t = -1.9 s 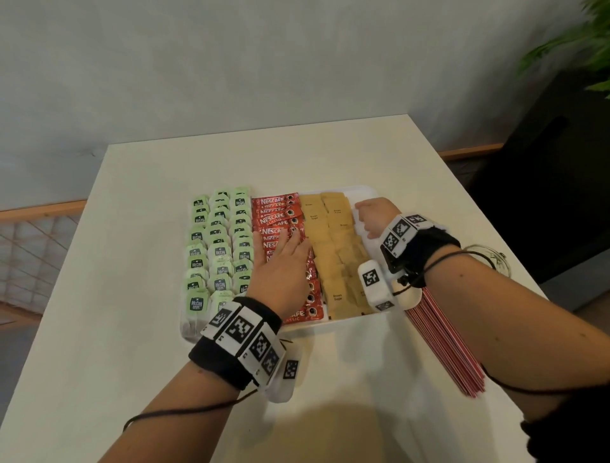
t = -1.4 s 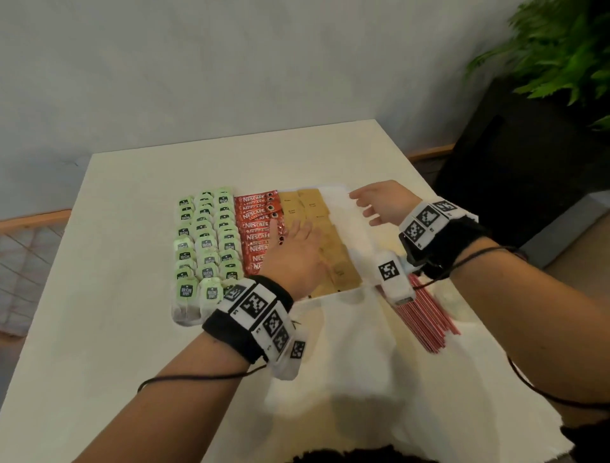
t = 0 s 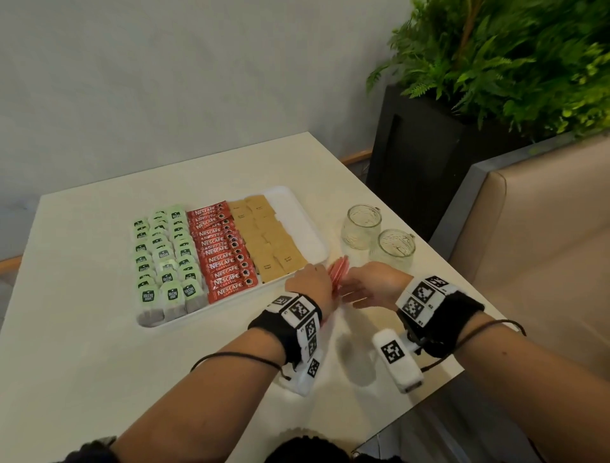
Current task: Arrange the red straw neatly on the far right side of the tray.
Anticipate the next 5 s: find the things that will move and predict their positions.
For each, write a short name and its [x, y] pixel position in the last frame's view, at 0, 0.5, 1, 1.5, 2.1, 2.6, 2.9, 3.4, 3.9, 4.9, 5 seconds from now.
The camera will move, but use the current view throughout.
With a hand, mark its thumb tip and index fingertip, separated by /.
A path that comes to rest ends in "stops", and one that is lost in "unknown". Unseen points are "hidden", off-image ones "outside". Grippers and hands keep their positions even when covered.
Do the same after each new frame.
bundle of red straws: [337, 274] [331, 299] [320, 296] [305, 292] [252, 206] [242, 203] [254, 206] [277, 238] [286, 244] [279, 220] [279, 220]
bundle of red straws: [336, 280] [332, 308] [308, 322] stops
left hand: [337, 297]/[319, 272] [315, 301]/[316, 289] [299, 297]/[299, 296] [294, 300]/[291, 292] [260, 200]/[273, 208] [249, 194]/[260, 199] [266, 200]/[271, 208] [288, 240]/[285, 257] [297, 253]/[287, 264] [280, 246]/[259, 192] [277, 239]/[258, 192]
right hand: [342, 280]/[336, 290] [329, 319]/[328, 289] [322, 307]/[320, 302] [308, 290]/[312, 295] [261, 258]/[264, 193] [249, 255]/[252, 186] [252, 255]/[263, 168] [285, 184]/[269, 197] [278, 205]/[272, 231] [292, 194]/[313, 219] [287, 195]/[304, 222]

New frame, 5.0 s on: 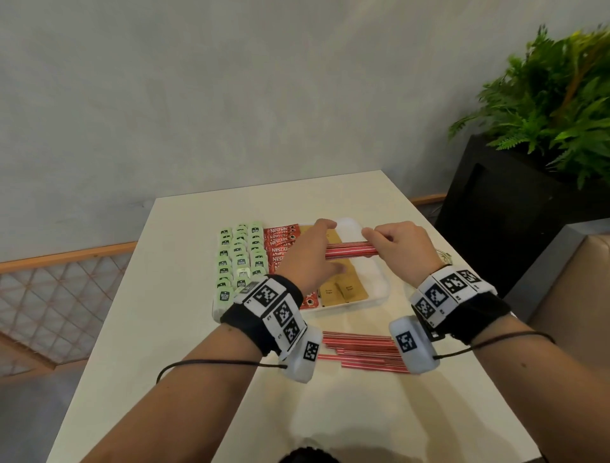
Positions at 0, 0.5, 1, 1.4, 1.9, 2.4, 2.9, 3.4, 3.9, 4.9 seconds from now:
bundle of red straws: [351, 250] [358, 251] [360, 267] [358, 277] [345, 276] [323, 266] [332, 271] [331, 285] [337, 270] [356, 238]
left hand: [349, 268]/[338, 222] [336, 258]/[333, 240] [369, 273]/[364, 277] [380, 295]/[360, 302] [370, 286]/[354, 293] [342, 245]/[329, 255] [356, 260]/[341, 267] [359, 276]/[341, 277] [358, 274]/[355, 274] [353, 240]/[345, 224]
right hand: [365, 228]/[377, 256] [380, 237]/[383, 263] [362, 242]/[375, 259] [347, 248]/[355, 260] [354, 220]/[336, 221] [322, 312]/[338, 207] [323, 304]/[340, 209] [341, 261]/[328, 233] [339, 247]/[325, 248] [348, 222]/[358, 231]

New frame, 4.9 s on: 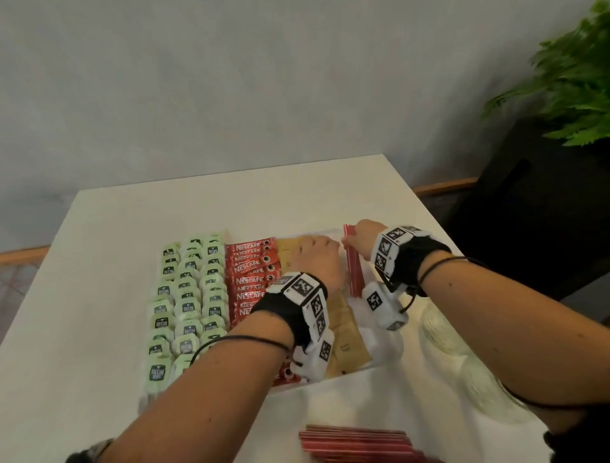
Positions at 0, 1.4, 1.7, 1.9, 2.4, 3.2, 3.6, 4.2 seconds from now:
bundle of red straws: [354, 262] [352, 282] [350, 277] stops
left hand: [350, 268]/[339, 241] [359, 322]/[348, 261] [355, 306]/[342, 256] [349, 311]/[338, 258] [358, 302]/[340, 253] [358, 307]/[337, 253] [361, 303]/[338, 251] [382, 426]/[362, 382]
right hand: [343, 238]/[356, 251] [356, 328]/[359, 262] [351, 317]/[357, 277] [360, 322]/[358, 277] [357, 302]/[351, 253] [359, 304]/[367, 247] [359, 306]/[369, 246] [389, 442]/[385, 398]

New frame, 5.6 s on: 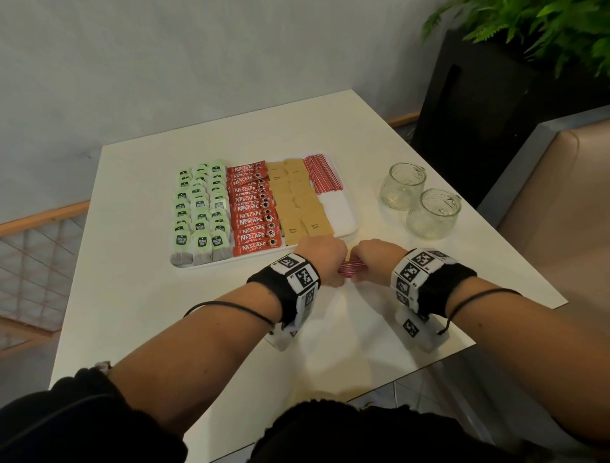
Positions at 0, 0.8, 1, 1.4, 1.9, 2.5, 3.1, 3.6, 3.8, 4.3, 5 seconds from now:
bundle of red straws: [350, 269] [348, 272] [344, 273] [347, 263] [344, 247] [304, 202] [324, 198] [344, 219] [346, 227] [346, 229] [347, 152]
left hand: [339, 274]/[333, 267] [336, 277]/[330, 269] [338, 279]/[332, 270] [344, 272]/[336, 261] [344, 256]/[339, 263] [319, 191]/[315, 198] [340, 189]/[337, 195] [360, 225]/[346, 236] [367, 228]/[355, 240] [368, 235]/[348, 242] [302, 150]/[294, 161]
right hand: [352, 277]/[356, 270] [346, 279]/[354, 268] [345, 278]/[352, 270] [342, 275]/[345, 267] [350, 250]/[343, 239] [316, 259]/[332, 155] [323, 253]/[341, 148] [352, 177]/[363, 149] [349, 171]/[338, 168] [343, 177]/[332, 193] [374, 126]/[384, 151]

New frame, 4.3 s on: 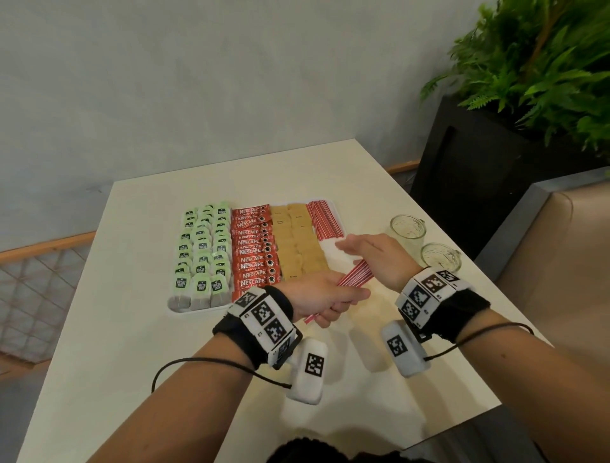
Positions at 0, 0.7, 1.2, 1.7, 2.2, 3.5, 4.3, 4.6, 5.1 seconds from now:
bundle of red straws: [347, 284] [349, 207] [338, 225] [346, 241] [316, 240] [306, 240] [336, 251] [334, 257] [341, 251]
left hand: [369, 292]/[349, 299] [306, 206]/[298, 216] [313, 194]/[324, 206] [364, 265]/[344, 270] [336, 255]/[318, 264] [327, 228]/[320, 236] [357, 254]/[341, 257] [357, 259]/[341, 261] [345, 260]/[347, 258]
right hand: [345, 232]/[334, 246] [376, 187]/[385, 210] [357, 203]/[370, 225] [346, 198]/[341, 225] [332, 187]/[316, 183] [301, 275]/[323, 191] [350, 205]/[332, 200] [341, 216]/[324, 212] [340, 228]/[354, 256]

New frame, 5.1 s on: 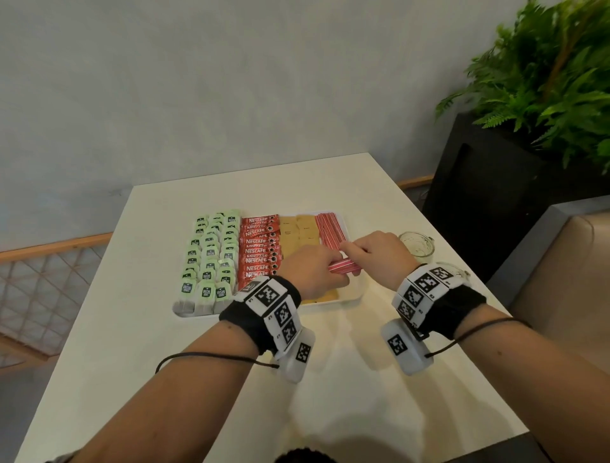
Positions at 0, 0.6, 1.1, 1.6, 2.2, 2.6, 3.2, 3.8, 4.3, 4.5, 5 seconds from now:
bundle of red straws: [344, 265] [338, 257] [341, 239] [341, 233] [343, 268] stops
left hand: [348, 275]/[350, 273] [311, 230]/[331, 247] [353, 256]/[340, 270] [351, 262]/[340, 263] [349, 287]/[332, 249] [346, 283]/[333, 247] [350, 282]/[329, 234] [351, 287]/[334, 236] [349, 289]/[335, 239] [348, 291]/[334, 240] [348, 294]/[331, 240]
right hand: [345, 242]/[357, 272] [355, 227]/[365, 258] [336, 202]/[343, 214] [332, 222]/[333, 236] [331, 255]/[338, 257] [342, 262]/[336, 240] [346, 269]/[347, 241] [345, 259]/[340, 236] [353, 281]/[346, 241] [352, 289]/[344, 250] [347, 284]/[343, 245]

